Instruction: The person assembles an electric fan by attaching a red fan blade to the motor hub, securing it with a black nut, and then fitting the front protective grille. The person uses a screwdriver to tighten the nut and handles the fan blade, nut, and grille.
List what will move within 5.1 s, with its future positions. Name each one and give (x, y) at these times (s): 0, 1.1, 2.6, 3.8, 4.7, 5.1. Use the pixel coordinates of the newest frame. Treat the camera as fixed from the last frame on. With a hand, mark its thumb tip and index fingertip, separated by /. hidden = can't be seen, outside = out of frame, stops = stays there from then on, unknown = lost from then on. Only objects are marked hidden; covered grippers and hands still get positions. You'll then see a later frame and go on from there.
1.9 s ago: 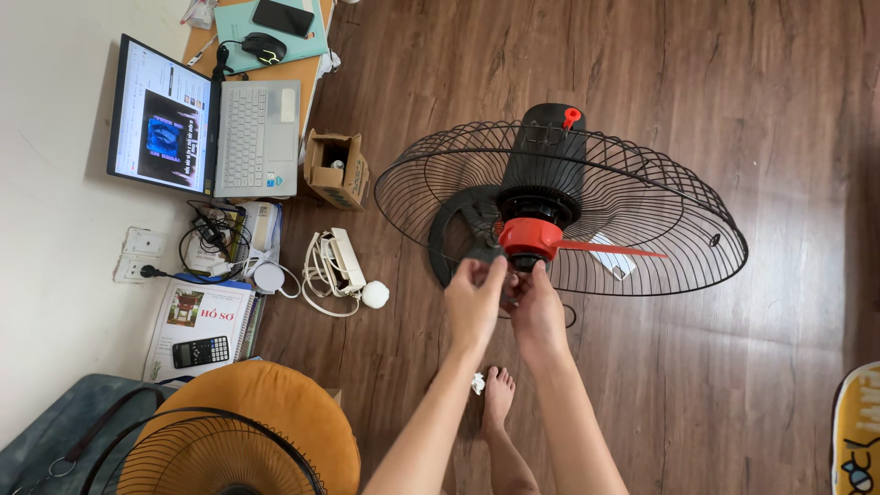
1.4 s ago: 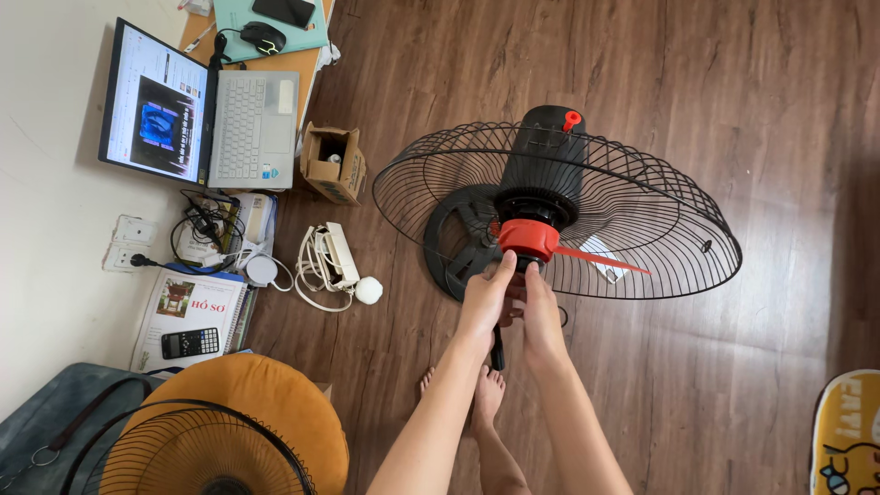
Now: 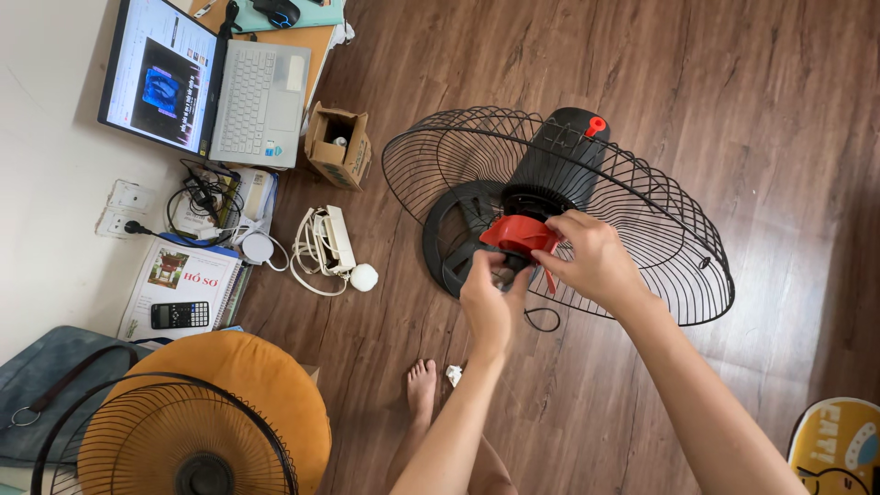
black-handled screwdriver: hidden (453, 304) (489, 326) (517, 343) (498, 346) (504, 347)
left hand: (530, 270)/(504, 262) (528, 270)/(512, 251) (509, 256)/(512, 281) (491, 253)/(522, 283) (495, 260)/(507, 280) (518, 258)/(501, 274)

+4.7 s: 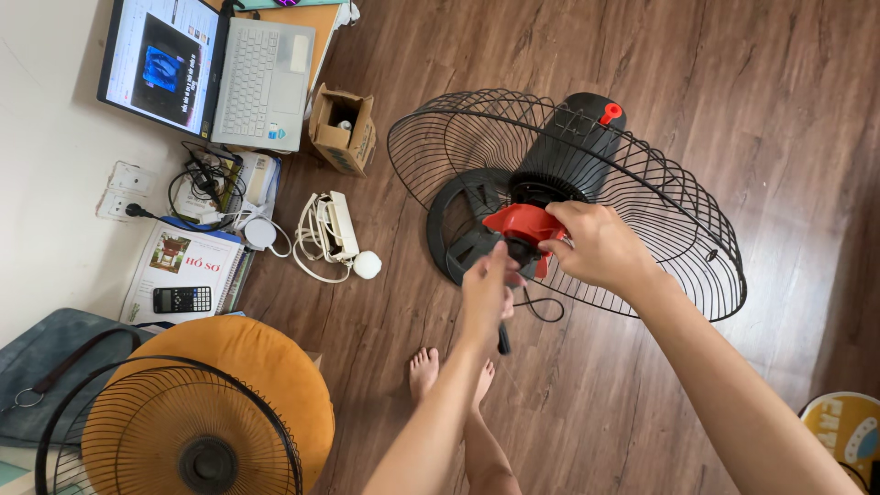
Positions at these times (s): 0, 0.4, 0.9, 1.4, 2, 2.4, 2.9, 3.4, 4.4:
black-handled screwdriver: (502, 334) (508, 335) (517, 336) (525, 338) (456, 295) (461, 312) (504, 334) (520, 327) (459, 301)
left hand: (501, 248)/(513, 268) (526, 246)/(507, 262) (537, 256)/(508, 254) (502, 241)/(530, 275) (526, 263)/(516, 241) (536, 255)/(510, 261) (521, 249)/(517, 260) (501, 232)/(527, 264) (529, 256)/(504, 241)
right hand: (545, 245)/(552, 216) (544, 236)/(555, 226) (541, 240)/(552, 226) (539, 246)/(539, 211) stops

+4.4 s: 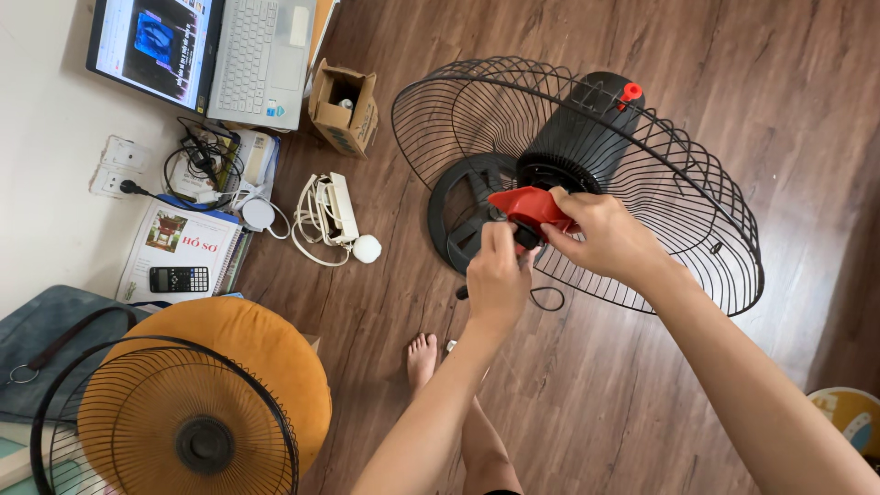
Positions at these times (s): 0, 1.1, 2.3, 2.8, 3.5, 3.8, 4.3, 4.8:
black-handled screwdriver: (463, 292) hidden (461, 281) (458, 279) (519, 312) (498, 300) (461, 280) (511, 335)
left hand: (538, 247)/(513, 230) (540, 248)/(515, 223) (529, 249)/(521, 234) (526, 257)/(525, 229) (519, 226)/(531, 249) (541, 234)/(530, 240) (548, 250)/(528, 234) (521, 241)/(531, 261)

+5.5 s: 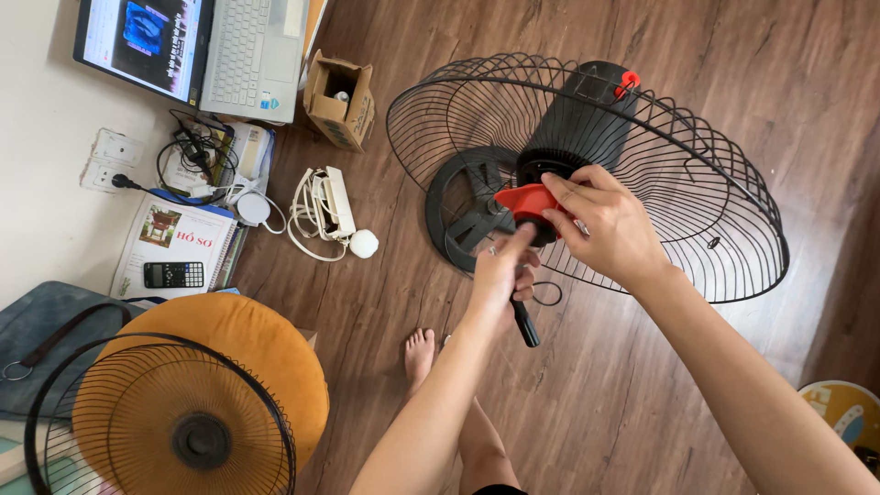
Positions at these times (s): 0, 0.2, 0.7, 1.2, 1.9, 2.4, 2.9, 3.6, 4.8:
black-handled screwdriver: (521, 316) (521, 321) (527, 316) (536, 314) (464, 285) (550, 319) (515, 314) (462, 290) (462, 285)
left hand: (527, 226)/(530, 245) (528, 223)/(527, 244) (544, 233)/(529, 239) (523, 229)/(539, 243) (542, 247)/(526, 232) (508, 237)/(541, 260) (516, 239)/(535, 261) (541, 252)/(518, 230) (546, 245)/(521, 235)
right hand: (548, 215)/(548, 177) (550, 214)/(547, 176) (548, 212)/(546, 176) (546, 213)/(544, 177) (548, 211)/(546, 177) (544, 220)/(543, 185) (546, 233)/(545, 185) (544, 231)/(548, 187) (552, 225)/(558, 183)

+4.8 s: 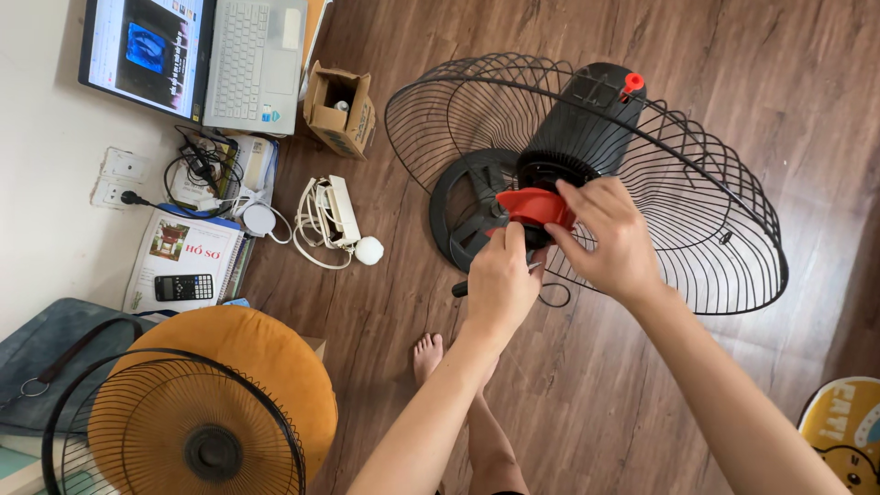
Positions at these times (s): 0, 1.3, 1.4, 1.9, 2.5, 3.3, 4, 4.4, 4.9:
black blade nut: (533, 237) (528, 237) (527, 235) (521, 242) (482, 239) (497, 236) (448, 282) (500, 261) (513, 262)
black-handled screwdriver: (462, 289) (523, 329) (528, 321) (523, 323) (489, 307) (447, 288) (440, 347) (473, 343) (473, 330)
red fan blade: (536, 208) (533, 209) (534, 205) (533, 219) (502, 212) (511, 208) stops
black standing fan with rear grille: (579, 132) (571, 130) (573, 127) (595, 122) (603, 88) (578, 97) (573, 94) (569, 97) (575, 104)
left hand: (546, 247)/(520, 238) (506, 236)/(538, 254) (505, 229)/(536, 250) (504, 232)/(526, 258) (501, 241)/(481, 249) (503, 251)/(493, 223) (450, 297)/(439, 288) (497, 288)/(495, 247) (504, 291)/(497, 233)
right hand: (550, 227)/(556, 185) (553, 233)/(561, 196) (551, 230)/(564, 190) (595, 174)/(594, 25) (548, 174)/(536, 67) (548, 191)/(540, 82) (551, 194)/(539, 91) (565, 189)/(539, 81) (563, 186)/(544, 79)

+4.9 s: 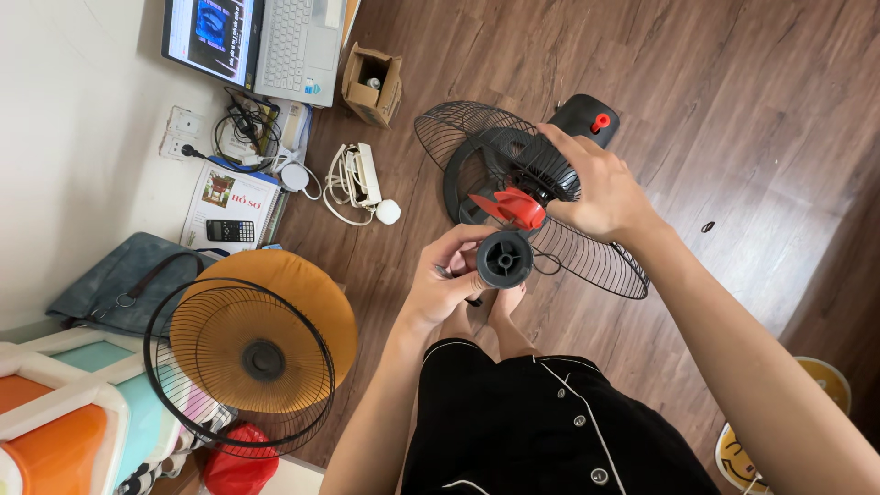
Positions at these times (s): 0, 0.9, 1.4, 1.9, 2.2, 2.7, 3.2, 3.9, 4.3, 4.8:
black blade nut: (505, 258) (489, 236) (504, 221) stops
black-handled screwdriver: (473, 300) hidden hidden hidden hidden hidden (499, 284) stops
left hand: (496, 277)/(497, 237) (499, 248)/(491, 230) (509, 233)/(497, 215) (510, 233)/(495, 219) (513, 232)/(496, 219) (516, 230)/(499, 218) (500, 222)/(505, 231) (514, 231)/(495, 216) (497, 222)/(505, 233) (517, 232)/(502, 213)

